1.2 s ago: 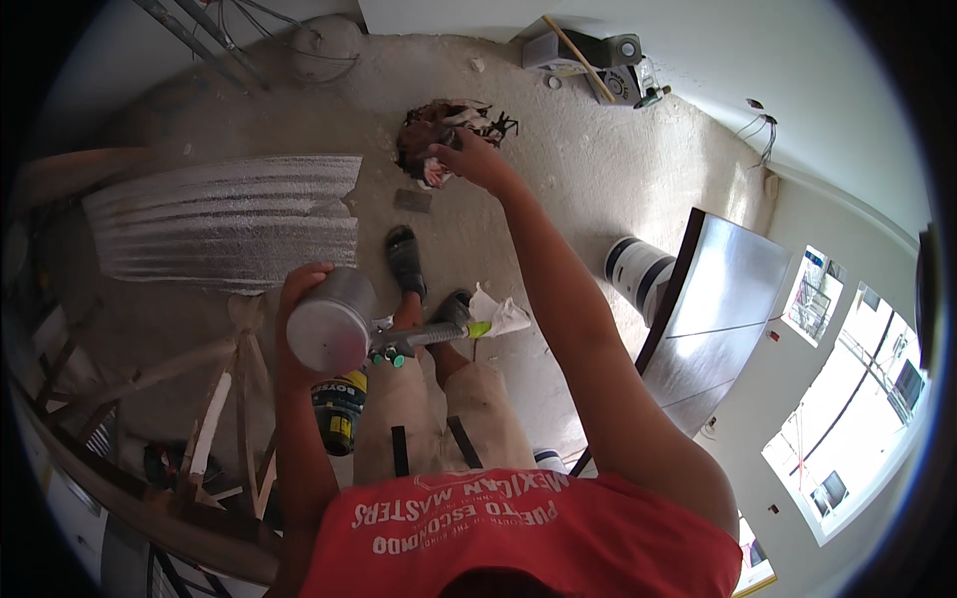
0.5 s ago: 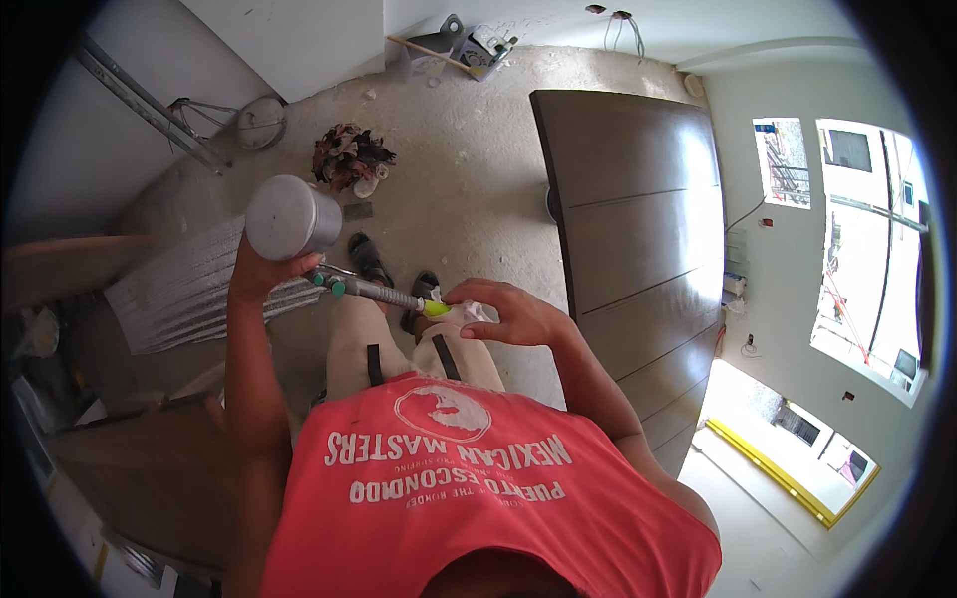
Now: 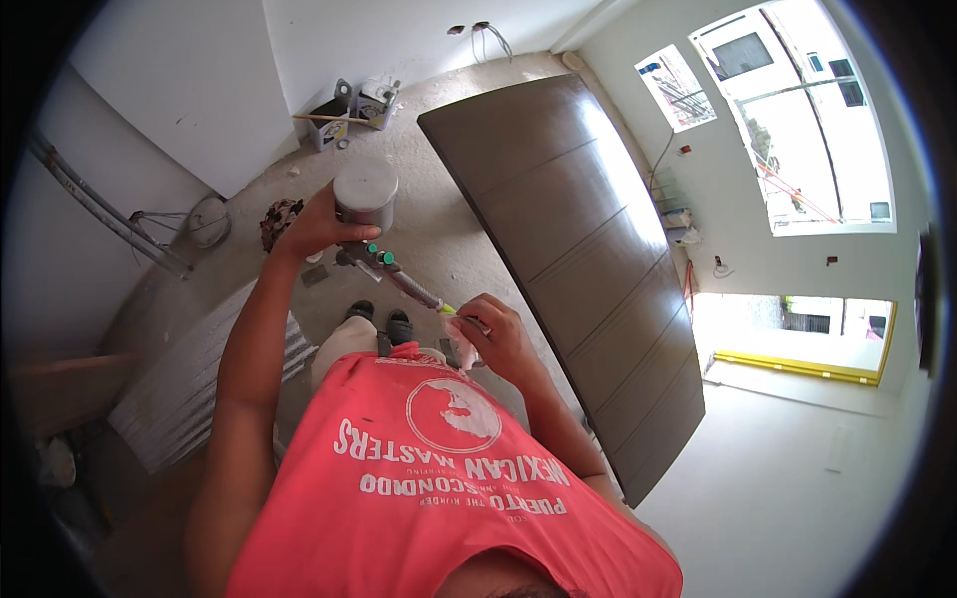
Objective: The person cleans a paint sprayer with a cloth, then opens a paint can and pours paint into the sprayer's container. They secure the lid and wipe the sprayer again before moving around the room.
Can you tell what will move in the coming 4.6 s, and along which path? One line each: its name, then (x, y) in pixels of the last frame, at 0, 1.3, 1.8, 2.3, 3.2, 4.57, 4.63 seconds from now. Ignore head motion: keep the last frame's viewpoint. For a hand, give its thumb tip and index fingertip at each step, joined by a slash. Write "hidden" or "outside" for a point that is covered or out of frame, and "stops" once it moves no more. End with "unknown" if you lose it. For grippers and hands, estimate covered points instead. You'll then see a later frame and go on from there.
metal paint spray gun with cup: (366, 224) (624, 460) (627, 549) (632, 595) outside stops
white cloth wrap: (461, 344) (547, 541) (554, 559) (601, 581) (607, 597) (616, 594) (617, 594)
red air hose: hidden hidden hidden (592, 583) (602, 587) (610, 592) (611, 592)
left hand: (377, 234)/(372, 183) (617, 474)/(642, 455) (628, 553)/(632, 556) (614, 570)/(606, 570) (615, 597)/outside outside outside
right hand: (460, 324)/(462, 318) (575, 495)/(589, 475) (607, 543)/(612, 545) (628, 582)/(623, 582) outside (637, 594)/outside (637, 595)/outside

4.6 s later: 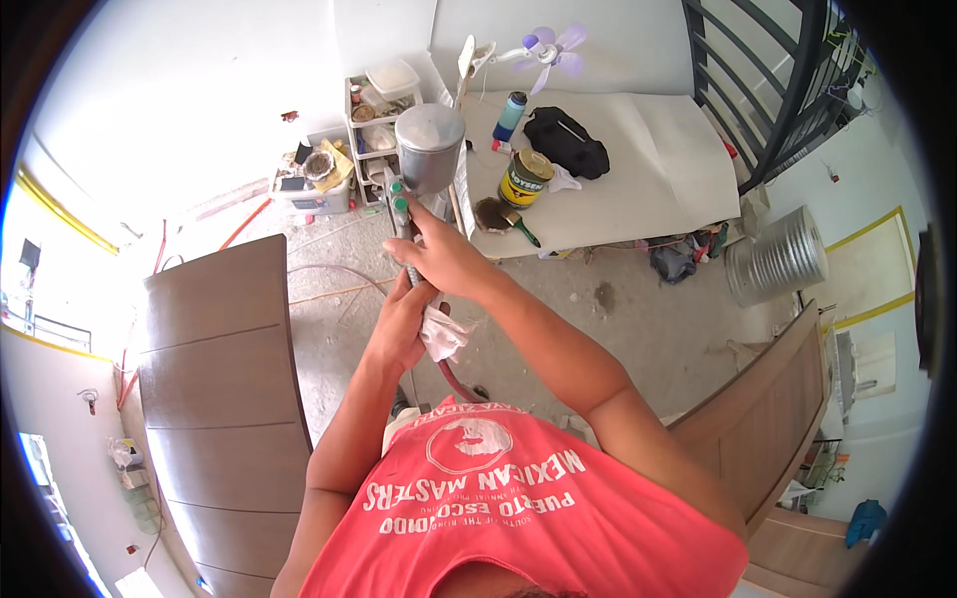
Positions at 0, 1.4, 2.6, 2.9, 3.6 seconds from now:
metal paint spray gun with cup: (419, 172) (405, 156) (390, 162) (410, 161) (410, 155)
white cloth wrap: (441, 332) (453, 300) (457, 288) (463, 309) (472, 284)
red air hose: (458, 384) (488, 363) (493, 361) (495, 361) hidden
left hand: (438, 285)/(437, 266) (436, 269)/(437, 261) (453, 265)/(450, 262) (449, 264)/(447, 263) (474, 253)/(473, 249)
right hand: (394, 246)/(409, 198) (462, 269)/(459, 268) (455, 312)/(450, 301) (467, 303)/(468, 292) (466, 285)/(471, 259)

